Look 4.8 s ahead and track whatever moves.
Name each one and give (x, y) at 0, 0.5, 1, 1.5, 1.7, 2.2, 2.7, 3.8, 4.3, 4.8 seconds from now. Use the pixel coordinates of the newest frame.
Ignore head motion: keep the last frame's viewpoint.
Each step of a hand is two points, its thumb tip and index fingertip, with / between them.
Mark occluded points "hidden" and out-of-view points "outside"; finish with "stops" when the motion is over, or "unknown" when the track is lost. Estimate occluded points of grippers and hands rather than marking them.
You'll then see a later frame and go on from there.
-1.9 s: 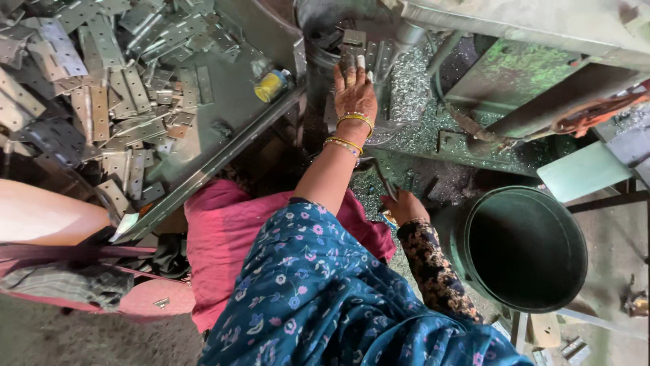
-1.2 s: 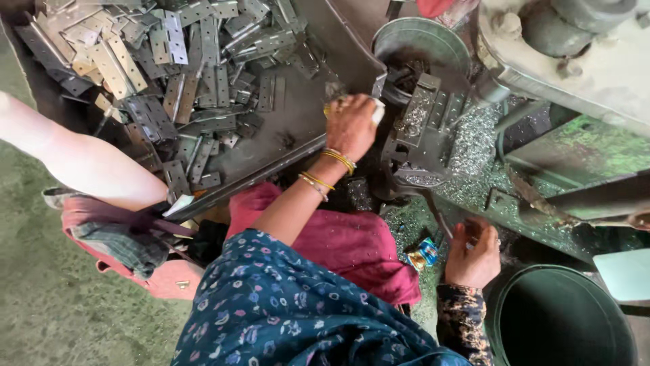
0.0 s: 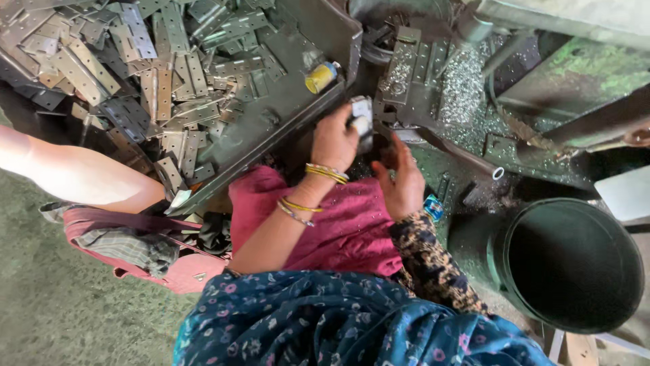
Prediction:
bent metal lever handle: (467, 158) (467, 158) (440, 152) (421, 192) (425, 183) (431, 177) (422, 185) (433, 170) (422, 184) (423, 180)
steel hinge: (362, 120) (393, 140) (404, 89) (405, 84) (405, 83) (408, 66) (408, 61) (401, 93) (406, 83) (405, 81)
left hand: (350, 124)/(349, 104) (391, 147)/(391, 142) (412, 113)/(408, 94) (423, 110)/(410, 88) (417, 109)/(411, 93) (416, 93)/(412, 82) (418, 84)/(415, 69) (409, 116)/(404, 101) (420, 109)/(411, 97) (416, 105)/(409, 94)
right hand: (382, 163)/(398, 135) (391, 166)/(401, 137) (437, 156)/(456, 148) (412, 201)/(428, 198) (420, 197)/(434, 200) (422, 193)/(437, 201) (419, 196)/(433, 202) (441, 160)/(452, 159) (417, 192)/(430, 195) (416, 194)/(427, 200)

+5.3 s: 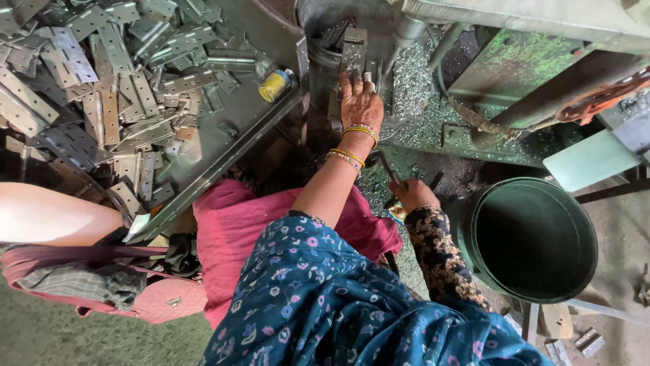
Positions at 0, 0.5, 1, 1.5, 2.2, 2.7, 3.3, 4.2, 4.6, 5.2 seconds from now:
bent metal lever handle: (393, 176) (388, 184) (389, 182) (412, 171) (407, 165) (398, 161) (389, 173) (387, 182) stops
steel hinge: (366, 75) (363, 65) (363, 59) (242, 85) (240, 96) (239, 106) stops
steel hinge: (232, 60) (232, 60) (232, 60) (249, 67) (275, 78) (359, 97) (360, 84) (361, 67) (362, 62) (361, 60)
left hand: (374, 100)/(369, 91) (373, 91)/(368, 81) (379, 83)/(374, 68) (251, 74)/(235, 48) (264, 90)/(267, 75) (378, 122)/(363, 102) (376, 110)/(364, 92) (370, 87)/(366, 71) stops
right hand: (386, 190)/(398, 192) (383, 191)/(396, 195) (386, 197)/(400, 199) (429, 149)/(439, 147) (424, 144)/(432, 146) (406, 149)/(416, 149) (388, 188)/(401, 191) stops

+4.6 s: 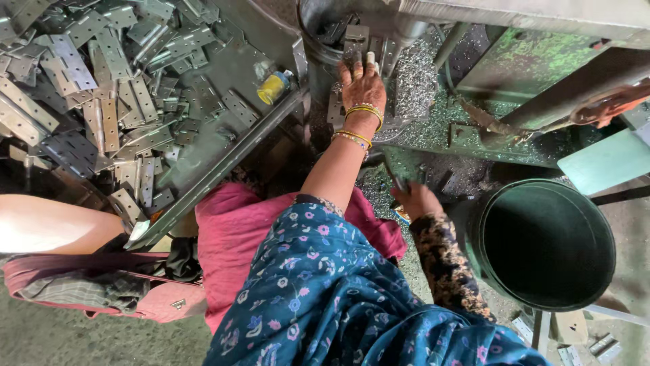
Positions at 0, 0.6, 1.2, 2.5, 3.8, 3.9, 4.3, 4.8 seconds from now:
bent metal lever handle: (397, 179) (394, 181) (399, 170) (401, 164) (393, 181) (395, 179) (392, 181) (424, 156)
steel hinge: (366, 59) (366, 56) (365, 57) (360, 92) (365, 66) (363, 59) (357, 54) hidden
left hand: (376, 80)/(373, 63) (375, 81)/(372, 67) (377, 77)/(372, 63) (371, 119)/(363, 100) (376, 90)/(372, 74) (375, 89)/(372, 73) (369, 87)/(366, 71) (219, 222)/(210, 206)
right hand: (393, 188)/(408, 191) (390, 191)/(405, 193) (394, 185)/(408, 188) (411, 149)/(418, 151) (386, 194)/(402, 193) (390, 192)/(405, 194) (388, 198)/(400, 199) (380, 203)/(387, 184)

